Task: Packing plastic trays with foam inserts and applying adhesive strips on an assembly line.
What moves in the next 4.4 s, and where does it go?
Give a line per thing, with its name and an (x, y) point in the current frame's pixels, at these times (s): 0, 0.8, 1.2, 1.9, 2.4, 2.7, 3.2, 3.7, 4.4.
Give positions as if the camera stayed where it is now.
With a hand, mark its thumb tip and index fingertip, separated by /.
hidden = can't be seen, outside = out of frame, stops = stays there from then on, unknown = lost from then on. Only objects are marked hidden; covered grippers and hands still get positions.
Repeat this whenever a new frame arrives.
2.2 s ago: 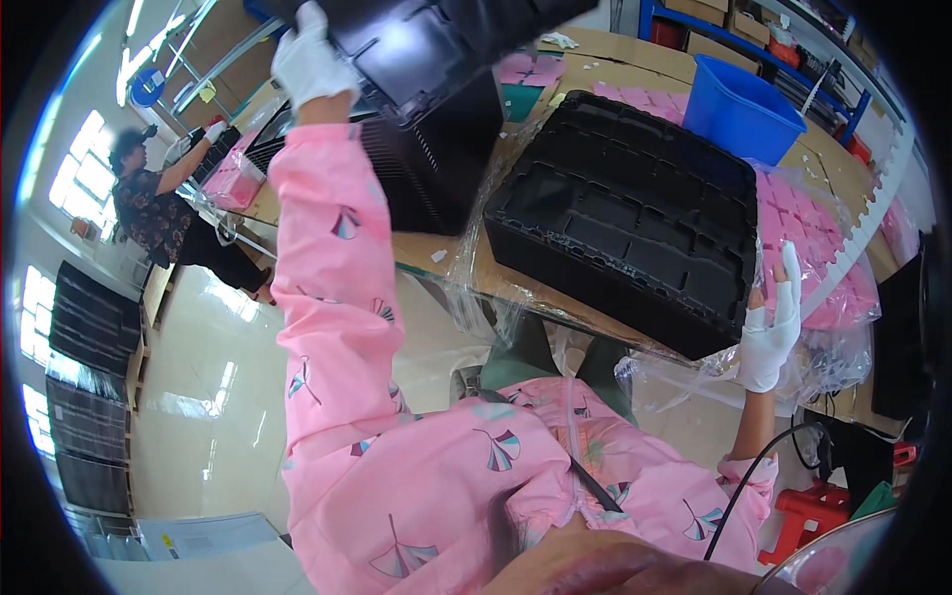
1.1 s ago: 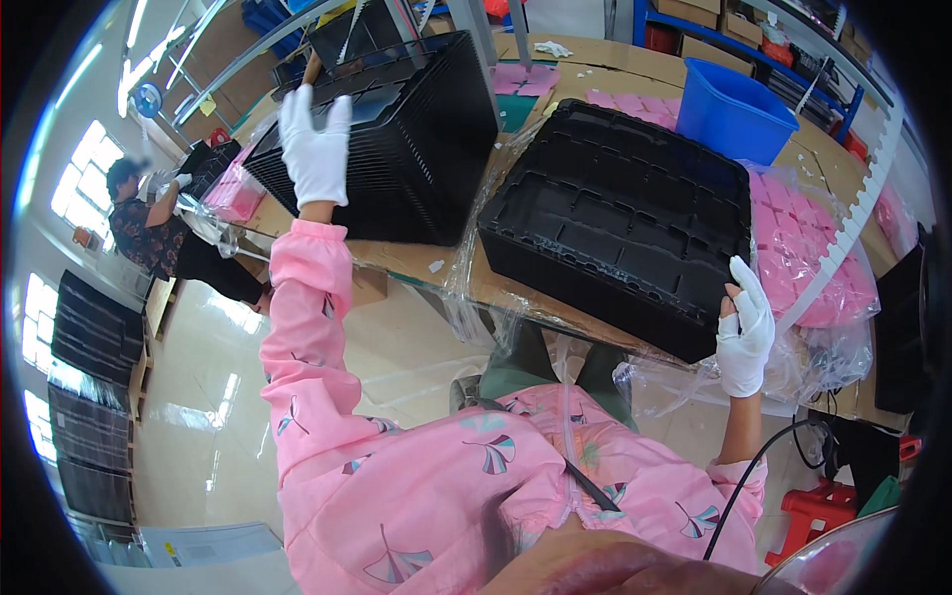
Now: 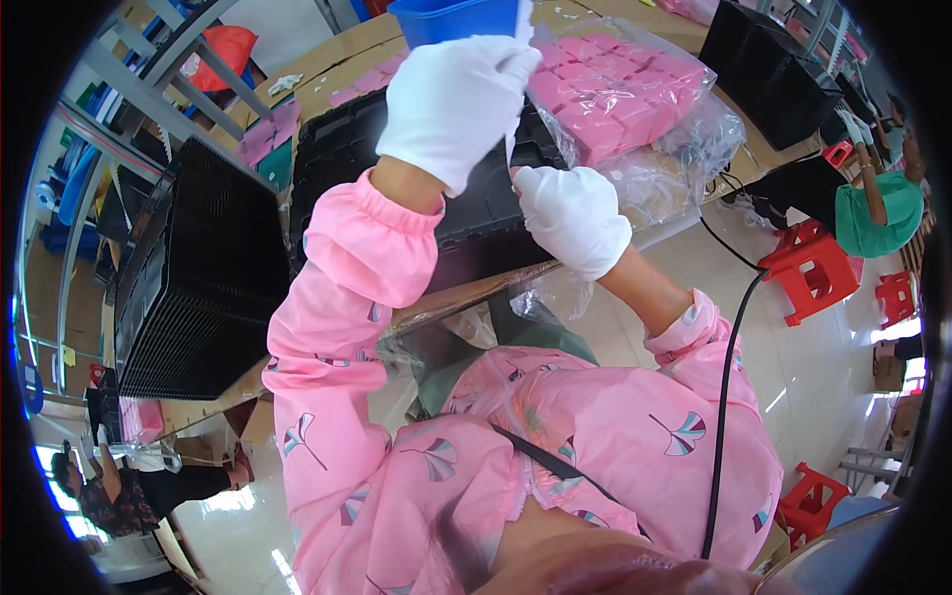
long white strip of adhesive tabs: (521, 52) (454, 160) (462, 164) (441, 186) (439, 187) (439, 177) (451, 160) (451, 151) (430, 120)
small white adhesive tab: hidden (476, 174) (478, 179) (539, 189) (532, 196) stops
left hand: (541, 72)/(516, 53) (468, 142)/(482, 155) (474, 148)/(492, 160) (461, 152)/(471, 171) (466, 146)/(470, 174) (467, 151)/(474, 167) (481, 135)/(481, 148) (473, 139)/(483, 146) (461, 124)/(469, 134)
right hand: (527, 191)/(524, 186) (493, 179)/(481, 151) (494, 172)/(484, 162) (549, 167)/(541, 171) (540, 178)/(533, 184) (519, 163)/(506, 154) (492, 175)/(485, 163) (481, 167)/(471, 160) (472, 168)/(470, 164)

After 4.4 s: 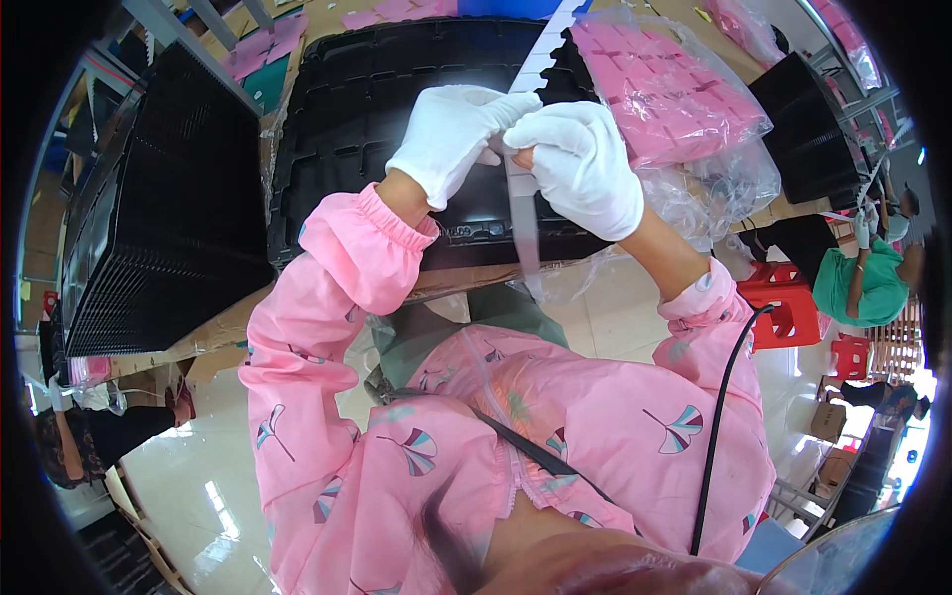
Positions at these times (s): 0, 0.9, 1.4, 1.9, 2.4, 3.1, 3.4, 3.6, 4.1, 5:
long white strip of adhesive tabs: (525, 89) (484, 12) (493, 19) (492, 110) (510, 162) (494, 219) (444, 240) (439, 233) (404, 184) (475, 184)
small white adhesive tab: (515, 155) (544, 42) stops
small white adhesive tab: hidden hidden hidden hidden (507, 168) (369, 147) (311, 217) (323, 218) stops
left hand: (529, 94)/(527, 106) (498, 79)/(498, 99) (495, 75)/(498, 98) (512, 75)/(510, 80) (522, 94)/(523, 95) (573, 185)/(574, 196) (555, 215)/(558, 226) (542, 212)/(550, 223) (508, 145)/(519, 151) (533, 104)/(518, 121)
right hand: (529, 151)/(530, 147) (541, 37)/(535, 30) (546, 31)/(542, 22) (527, 138)/(525, 111) (528, 153)/(515, 143) (387, 123)/(378, 116) (326, 192)/(330, 185) (335, 193)/(340, 186) (415, 96)/(400, 78) (523, 184)/(500, 170)

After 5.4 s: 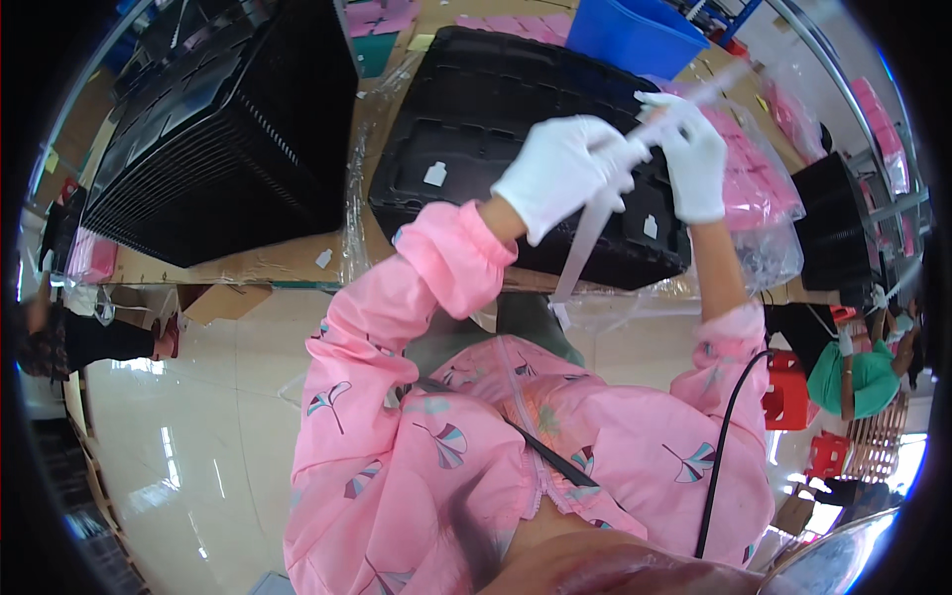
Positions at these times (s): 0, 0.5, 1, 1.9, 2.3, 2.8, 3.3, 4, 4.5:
long white strip of adhesive tabs: (647, 134) (745, 221) stops
small white adhesive tab: (531, 99) (477, 48) (470, 50) (453, 49) stops
left hand: (638, 153)/(635, 159) (486, 199)/(481, 179) (490, 209)/(481, 188) (414, 172)/(430, 161) (363, 207)/(380, 187) (363, 221)/(379, 201) (358, 222)/(377, 202) (370, 228)/(388, 207) (385, 228)/(404, 209)
right hand: (657, 121)/(650, 107) (478, 45)/(474, 45) (476, 44)/(471, 48) (471, 28)/(464, 19) (454, 162)/(449, 158) (455, 157)/(456, 159) (455, 160)/(458, 158) stops

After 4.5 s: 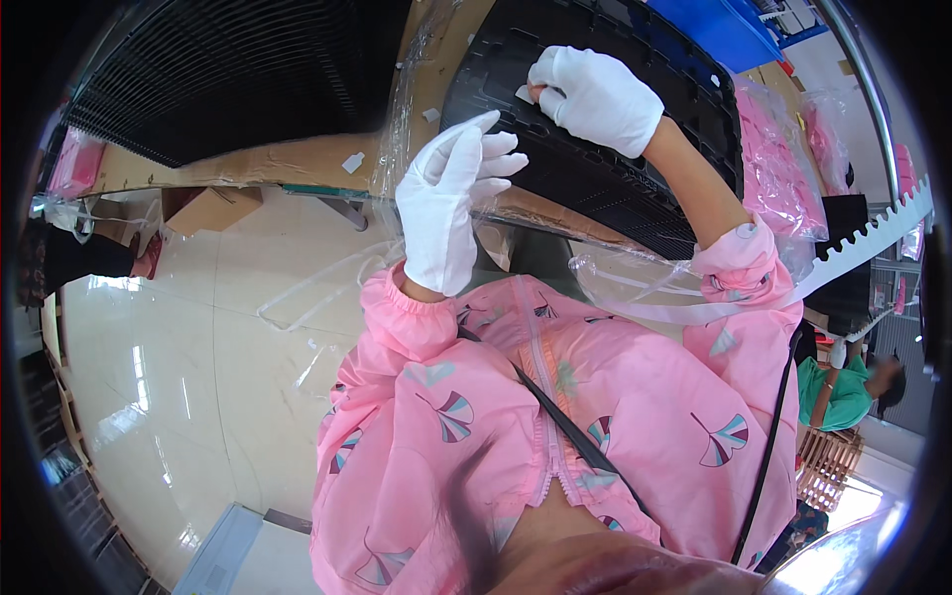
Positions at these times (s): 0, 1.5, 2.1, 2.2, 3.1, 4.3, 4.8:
left hand: (467, 132)/(486, 117) (629, 212)/(634, 197) (631, 212)/(636, 199) (635, 212)/(639, 201) (700, 164)/(699, 151) (704, 130)/(707, 124) (710, 139)/(710, 133)
right hand: (547, 87)/(545, 88) (705, 190)/(699, 185) (697, 196)/(697, 195) (697, 198)/(697, 196) (714, 131)/(706, 117) (711, 87)/(713, 88) (717, 91)/(718, 92)

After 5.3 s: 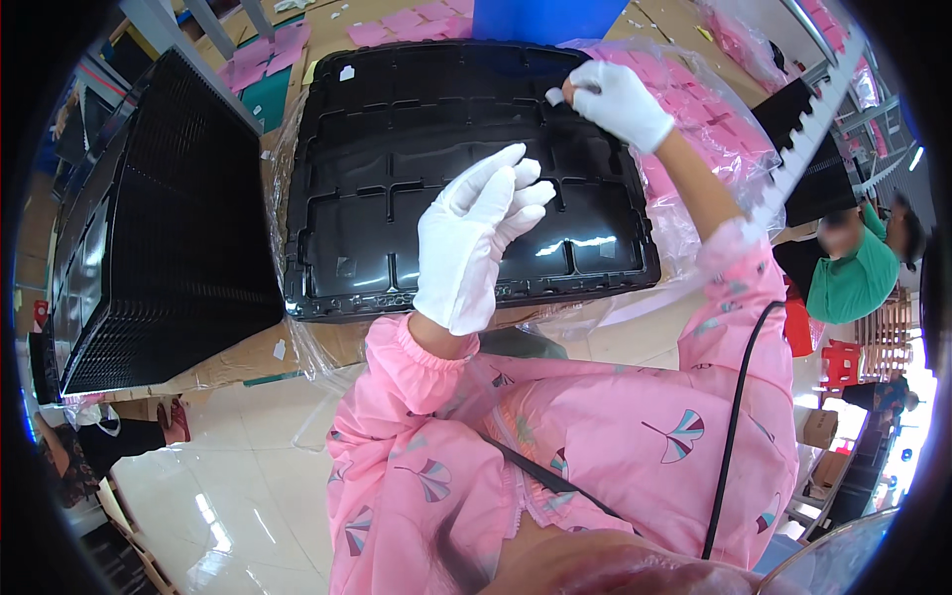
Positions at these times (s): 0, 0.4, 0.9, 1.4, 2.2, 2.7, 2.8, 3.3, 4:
pink foam insert sheet: (699, 112) (699, 112) (699, 112) (699, 112) (699, 112) (699, 112) (699, 112) (699, 112) (660, 136)
left hand: (503, 169)/(513, 152) (454, 165)/(463, 148) (429, 173)/(447, 156) (439, 177)/(464, 161) (443, 175)/(464, 158) (427, 78)/(440, 81) (441, 42)/(452, 50) outside outside
right hand: (570, 96)/(567, 93) (481, 177)/(465, 164) (378, 50)/(377, 49) (370, 52)/(374, 49) (388, 65)/(390, 63) (450, 82)/(444, 77) (462, 56)/(454, 54) outside (591, 118)/(600, 118)

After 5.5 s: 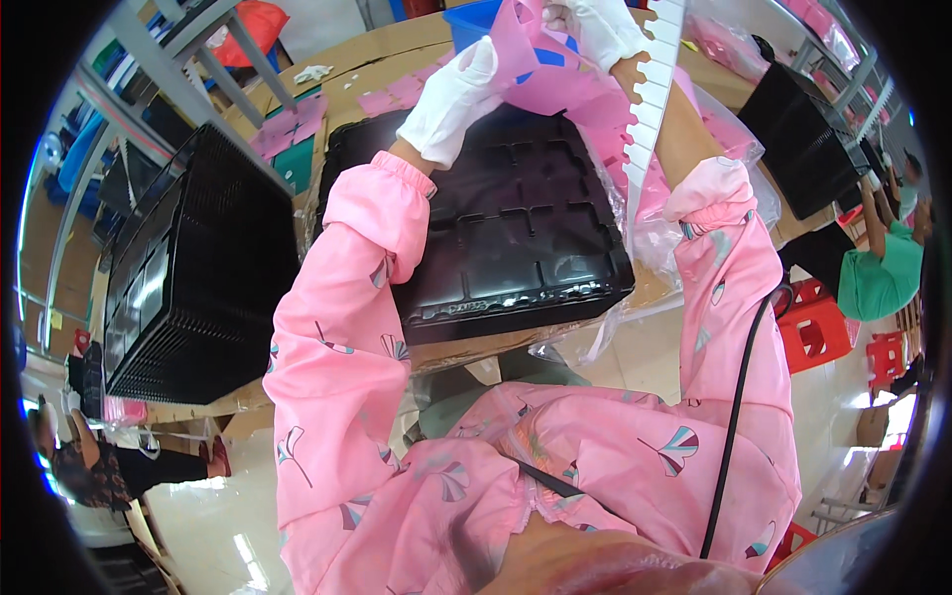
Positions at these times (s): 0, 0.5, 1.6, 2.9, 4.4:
pink foam insert sheet: (573, 82) (475, 103) (472, 164) (456, 156) (452, 190)
left hand: (481, 42)/(500, 47) (394, 101)/(400, 95) (316, 170)/(336, 159) (333, 174)/(333, 163) (345, 227)/(338, 204)
right hand: outside (521, 23)/(521, 17) (607, 191)/(619, 196) (582, 117)/(589, 115) (570, 138)/(574, 135)

